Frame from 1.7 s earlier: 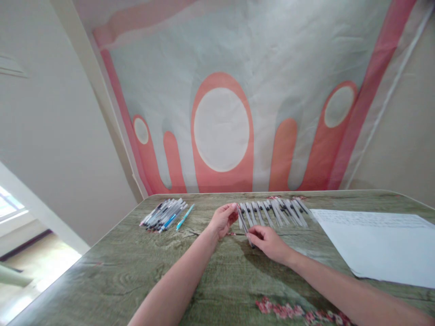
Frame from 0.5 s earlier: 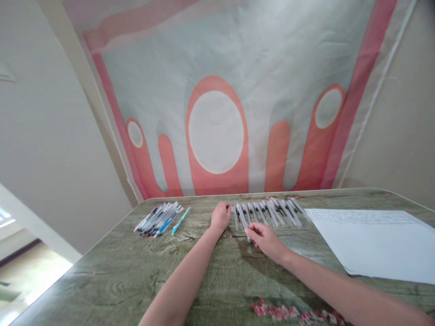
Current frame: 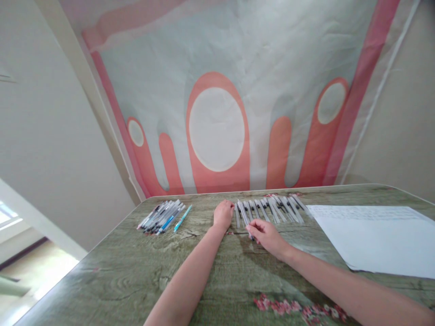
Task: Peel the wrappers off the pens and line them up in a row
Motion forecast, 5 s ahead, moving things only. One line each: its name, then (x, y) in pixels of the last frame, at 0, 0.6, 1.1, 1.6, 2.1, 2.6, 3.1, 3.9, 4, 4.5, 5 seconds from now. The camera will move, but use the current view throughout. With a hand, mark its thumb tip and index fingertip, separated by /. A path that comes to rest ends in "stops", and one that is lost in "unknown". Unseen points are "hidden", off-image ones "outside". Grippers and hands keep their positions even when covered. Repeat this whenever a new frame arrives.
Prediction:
clear pen with black ink: (246, 221) (245, 221) (245, 221) (245, 219) (242, 212) stops
left hand: (234, 208)/(235, 208) (230, 205)/(232, 202) (230, 206)/(233, 202) (240, 206)/(245, 205) (232, 199)/(235, 197) (232, 199)/(234, 198) (231, 198)/(232, 200) (231, 198)/(231, 202) stops
right hand: (249, 227)/(250, 234) (248, 228)/(249, 234) (248, 228)/(249, 234) (251, 224)/(248, 230) (253, 220)/(250, 230) (254, 220)/(251, 229) (254, 220)/(248, 229) (252, 221)/(251, 229) (253, 220)/(249, 229) (253, 221)/(248, 230) (250, 224)/(249, 231)

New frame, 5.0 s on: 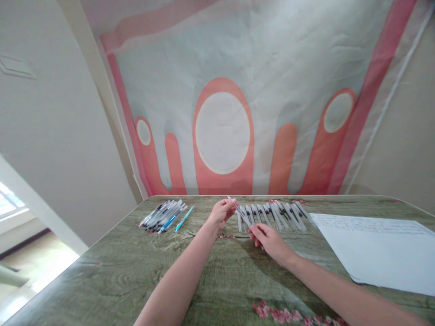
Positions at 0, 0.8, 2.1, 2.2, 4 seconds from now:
clear pen with black ink: (242, 214) (241, 214) (234, 208) (221, 201) (229, 216)
left hand: (234, 201)/(233, 206) (235, 201)/(232, 206) (223, 194)/(224, 197) (207, 190)/(208, 194) (232, 207)/(230, 209)

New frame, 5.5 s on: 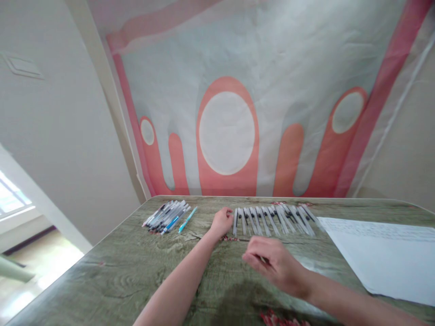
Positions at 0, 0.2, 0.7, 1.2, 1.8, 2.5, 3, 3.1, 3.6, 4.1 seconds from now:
clear pen with black ink: hidden hidden hidden hidden (251, 226) (251, 239) (251, 239) (251, 239) (250, 245) (247, 240)
left hand: (231, 217)/(232, 213) (229, 217)/(230, 212) (192, 209)/(193, 208) (182, 213)/(182, 213) (256, 223)/(257, 224) (264, 226)/(264, 240) (265, 228)/(267, 239) (265, 228)/(267, 239) (262, 226)/(267, 238) (262, 228)/(260, 231)

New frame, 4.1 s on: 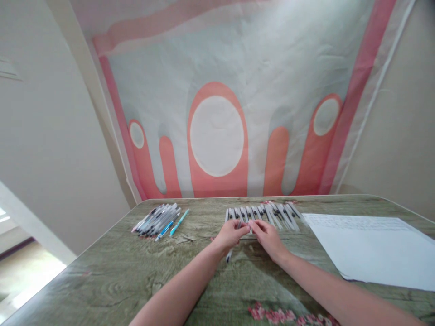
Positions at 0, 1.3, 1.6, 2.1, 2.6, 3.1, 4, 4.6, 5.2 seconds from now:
clear pen with black ink: (236, 239) (217, 221) (240, 232) (238, 228) (238, 230) (237, 230) (240, 231) stops
left hand: (250, 226)/(248, 230) (222, 205)/(226, 210) (233, 213)/(237, 211) (227, 211)/(229, 212) (227, 213)/(230, 215) (225, 213)/(227, 217) (223, 214)/(223, 214) stops
right hand: (253, 223)/(250, 229) (251, 225)/(249, 231) (242, 239)/(243, 245) (242, 240)/(245, 247) stops

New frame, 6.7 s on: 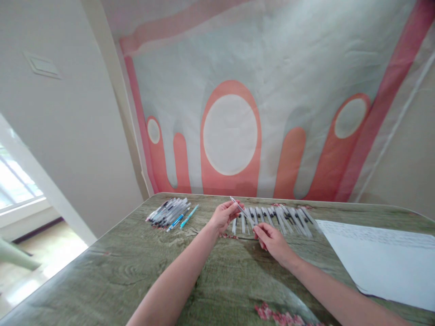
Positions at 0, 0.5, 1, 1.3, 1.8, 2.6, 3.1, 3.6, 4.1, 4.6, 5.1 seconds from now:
clear pen with black ink: (246, 216) (246, 215) (246, 215) (246, 215) (246, 216) (243, 215) (214, 201) (246, 217) (235, 210) (224, 221) (228, 221)
left hand: (236, 204)/(239, 203) (236, 204)/(239, 203) (237, 205)/(239, 203) (237, 205)/(239, 203) (237, 205)/(239, 203) (236, 205)/(238, 205) (207, 196)/(208, 198) (239, 206)/(239, 205) (232, 202)/(232, 202) (230, 212)/(228, 213) (231, 210)/(228, 214)

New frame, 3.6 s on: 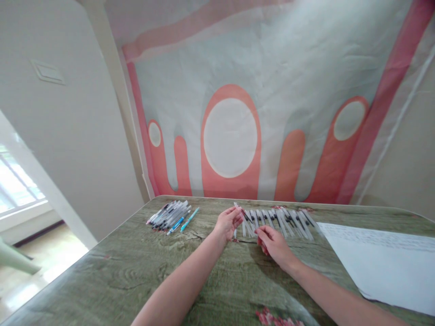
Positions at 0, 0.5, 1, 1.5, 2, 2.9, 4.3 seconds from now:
clear pen with black ink: (247, 220) (236, 213) (224, 224) (229, 223) stops
left hand: (240, 208)/(239, 208) (233, 205)/(232, 204) (231, 215)/(229, 215) (231, 212)/(229, 217) (233, 215)/(232, 213) (232, 214)/(233, 213) (203, 211)/(204, 206)

